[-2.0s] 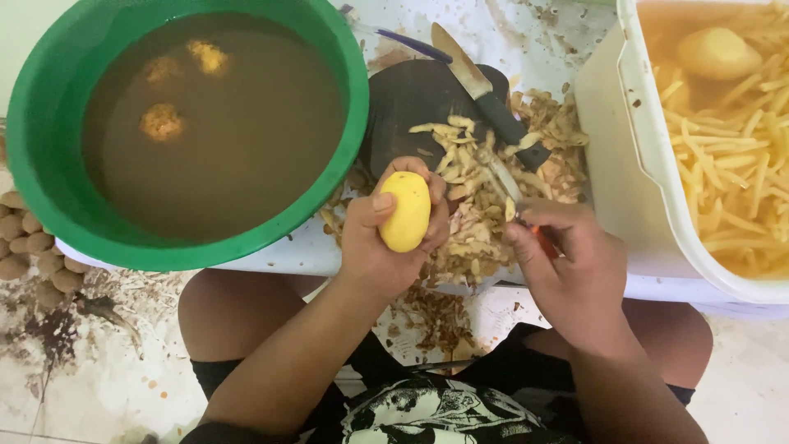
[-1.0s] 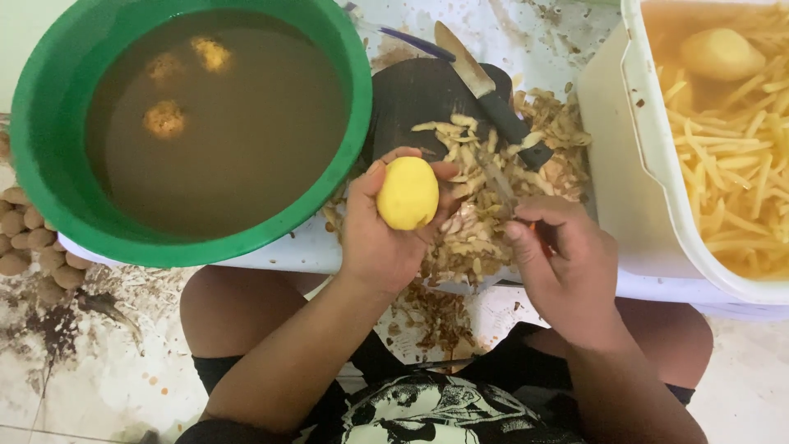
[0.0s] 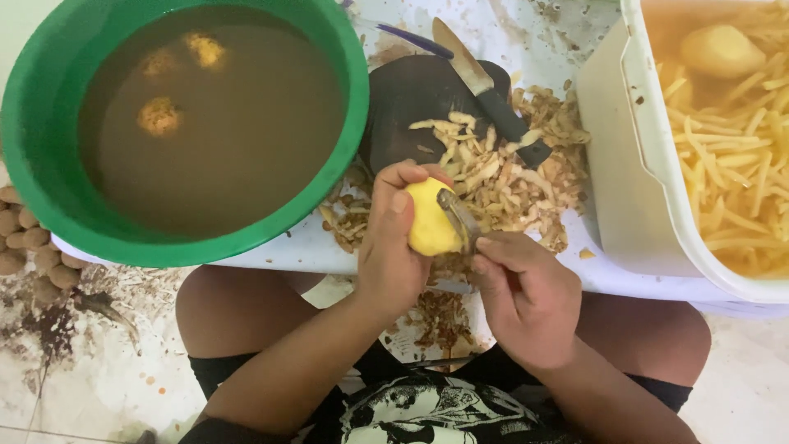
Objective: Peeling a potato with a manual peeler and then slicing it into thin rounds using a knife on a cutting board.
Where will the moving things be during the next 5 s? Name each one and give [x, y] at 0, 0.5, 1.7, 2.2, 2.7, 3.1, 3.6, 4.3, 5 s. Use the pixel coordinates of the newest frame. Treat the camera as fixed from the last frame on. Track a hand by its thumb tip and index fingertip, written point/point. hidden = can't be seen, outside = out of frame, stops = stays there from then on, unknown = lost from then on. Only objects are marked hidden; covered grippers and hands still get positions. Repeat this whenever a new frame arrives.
peeled yellow potato: [433, 217] [425, 206] [443, 198] [462, 220] [466, 223] [405, 195] [410, 190] [446, 222] [436, 191]
orange-handled peeler: [473, 241] [487, 223] [504, 217] [522, 236] [535, 234] [517, 224] [471, 233] [478, 223] [501, 215]
left hand: [406, 197]/[423, 184] [392, 186]/[402, 171] [407, 184]/[422, 172] [494, 257]/[459, 182] [482, 248]/[460, 196] [415, 212]/[411, 163] [363, 167]/[411, 157] [407, 214]/[435, 184] [413, 185]/[429, 161]
right hand: [483, 259]/[487, 246] [493, 242]/[485, 223] [517, 228]/[520, 196] [532, 250]/[556, 215] [547, 248]/[574, 209] [525, 235]/[527, 219] [477, 252]/[468, 235] [490, 249]/[476, 234] [510, 238]/[530, 196]

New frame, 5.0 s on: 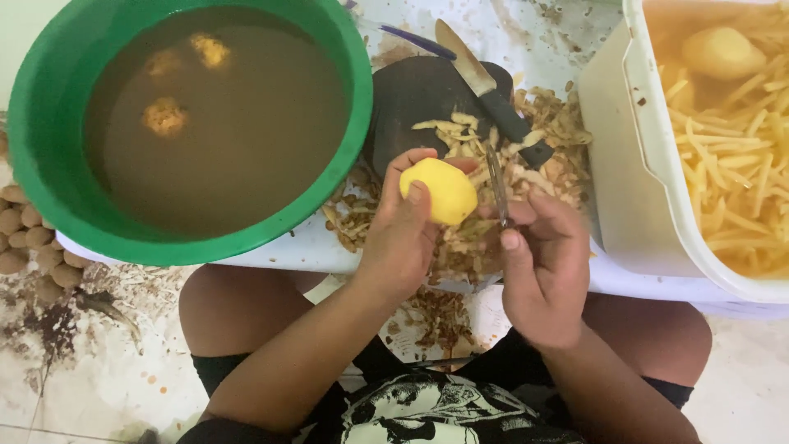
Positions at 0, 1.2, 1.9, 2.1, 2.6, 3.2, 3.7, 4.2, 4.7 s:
peeled yellow potato: [439, 191] [428, 211] [437, 203] [441, 198] [445, 201] [443, 207] [435, 194] [438, 199] [455, 220]
orange-handled peeler: [503, 215] [480, 227] [529, 191] [500, 218] [487, 229] [519, 200] [529, 196] [512, 207] [494, 226]
left hand: [416, 184]/[432, 161] [473, 233]/[440, 184] [410, 190]/[450, 169] [405, 179]/[444, 160] [473, 238]/[454, 169] [482, 238]/[459, 184] [399, 168]/[436, 155] [396, 185]/[420, 176] [489, 270]/[472, 192]
right hand: [512, 238]/[532, 196] [485, 244]/[481, 237] [535, 209]/[544, 161] [511, 233]/[515, 209] [488, 251]/[493, 249] [516, 220]/[518, 182] [533, 213]/[538, 192] [516, 233]/[519, 217] [503, 246]/[505, 228]

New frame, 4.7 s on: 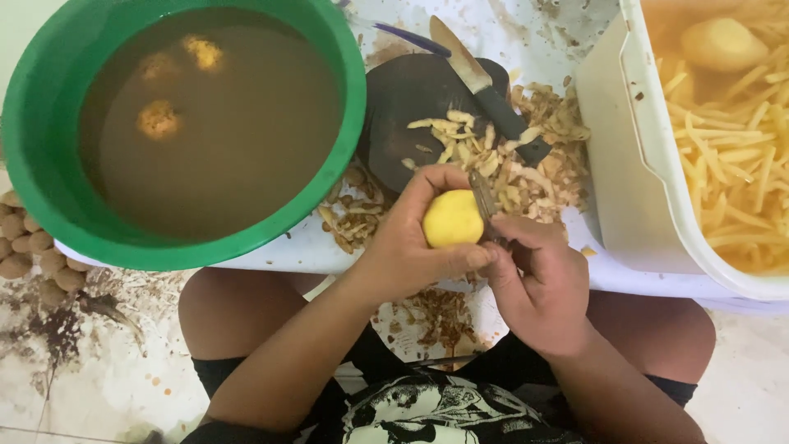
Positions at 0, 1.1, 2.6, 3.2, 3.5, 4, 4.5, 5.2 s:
peeled yellow potato: [452, 220] [442, 218] [421, 183] [416, 183] [421, 174] [421, 184] [407, 193] [405, 192]
orange-handled peeler: [492, 226] [475, 243] [531, 179] [428, 83] stops
black-handled kitchen knife: [485, 89] [485, 89] [485, 89] [485, 89] [476, 75] [531, 115] [534, 236] [527, 233]
left hand: [486, 270]/[470, 192] [474, 256]/[454, 194] [444, 207]/[431, 157] [407, 180]/[417, 155] [432, 216]/[416, 145] [444, 220]/[421, 146] [413, 228]/[418, 155] [421, 225]/[422, 156]
right hand: [501, 245]/[503, 227] [478, 268]/[480, 253] [529, 202]/[525, 176] [475, 93]/[461, 66] [502, 133]/[504, 71] [547, 171]/[544, 152] [557, 256]/[549, 212] [546, 255]/[535, 212]

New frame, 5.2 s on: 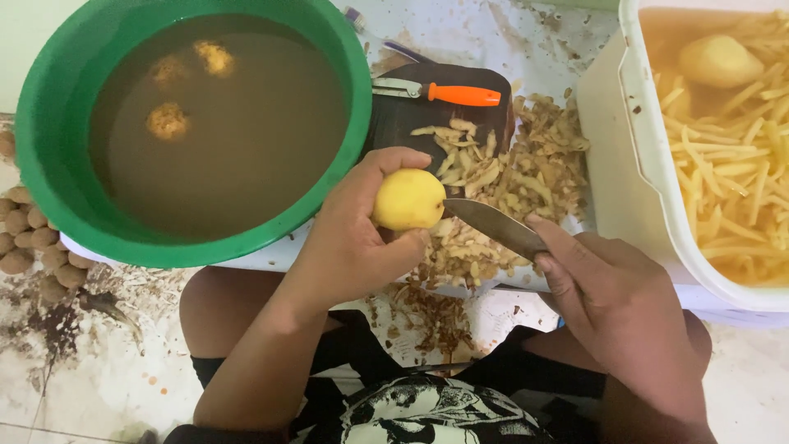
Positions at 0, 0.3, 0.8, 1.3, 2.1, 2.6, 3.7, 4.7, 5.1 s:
peeled yellow potato: [409, 200] [419, 197] [423, 201] [424, 203] [426, 196] [433, 192] [434, 191] [429, 201] [418, 193]
black-handled kitchen knife: [528, 243] [533, 241] [533, 243] [532, 244] [526, 243] [530, 242] [527, 241] [521, 253] [510, 257]
left hand: [424, 232]/[427, 165] [432, 224]/[427, 161] [446, 226]/[430, 171] [454, 226]/[431, 172] [444, 212]/[429, 172] [445, 212]/[440, 178] [440, 223]/[438, 167] [421, 192]/[425, 208] [415, 196]/[419, 213]
right hand: [546, 265]/[536, 222] [549, 259]/[531, 225] [546, 266]/[527, 221] [544, 266]/[526, 218] [535, 263]/[515, 217] [541, 264]/[524, 211] [539, 263]/[523, 213] [534, 274]/[513, 229] [521, 264]/[485, 232]

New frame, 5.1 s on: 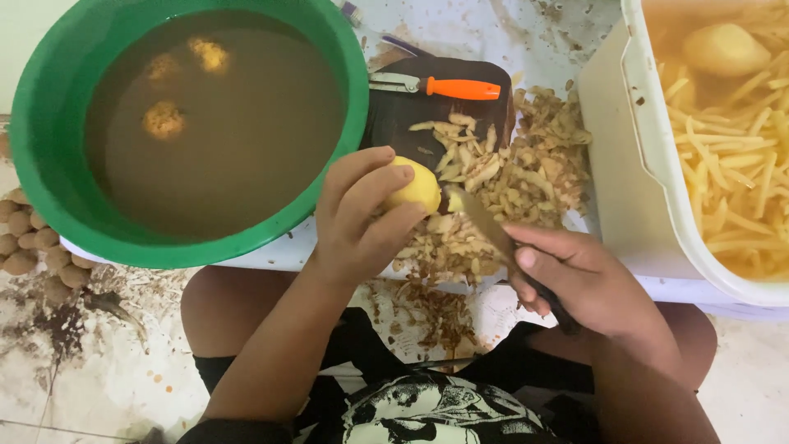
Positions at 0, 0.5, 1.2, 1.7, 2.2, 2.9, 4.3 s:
peeled yellow potato: [414, 186] [424, 198] [405, 202] [401, 198] [431, 221] [399, 180] outside
black-handled kitchen knife: [509, 250] [552, 215] [521, 119] [530, 149] stops
pile of potato peels: [489, 189] [489, 189] [489, 189] [489, 189] [489, 189] [489, 189] [532, 246]
left hand: [411, 189]/[415, 207] [440, 225]/[431, 188] [364, 159]/[409, 161] [392, 180]/[407, 162] [408, 230]/[427, 175] [417, 212]/[402, 147] [528, 208]/[535, 185]
right hand: [520, 257]/[484, 225] [544, 242]/[556, 165] [541, 119]/[574, 63] [531, 128]/[542, 88] [455, 249]/[452, 183] [570, 319]/[580, 253] [778, 126]/outside

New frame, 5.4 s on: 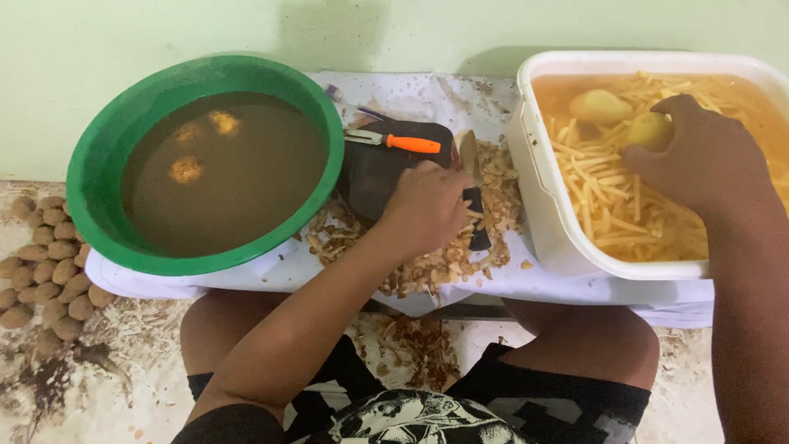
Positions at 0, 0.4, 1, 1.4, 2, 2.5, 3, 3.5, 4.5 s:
peeled yellow potato: [650, 132] [648, 136] [637, 146] [634, 146] [635, 144] [645, 139] [603, 140] [634, 145] [650, 111]
left hand: [460, 200]/[472, 184] [380, 222]/[367, 201] [300, 219]/[290, 232] [399, 207]/[356, 161] [396, 213]/[368, 175] [400, 226]/[403, 191] [547, 209]/[563, 178] [578, 187]/[594, 160] [636, 135]/[650, 94]
right hand: [634, 151]/[659, 113] [635, 155]/[654, 120] [631, 165]/[636, 132] [630, 166]/[636, 129] [630, 167]/[637, 128] [655, 151]/[653, 118] [610, 156]/[624, 163] [619, 162]/[639, 167] [670, 126]/[673, 145]

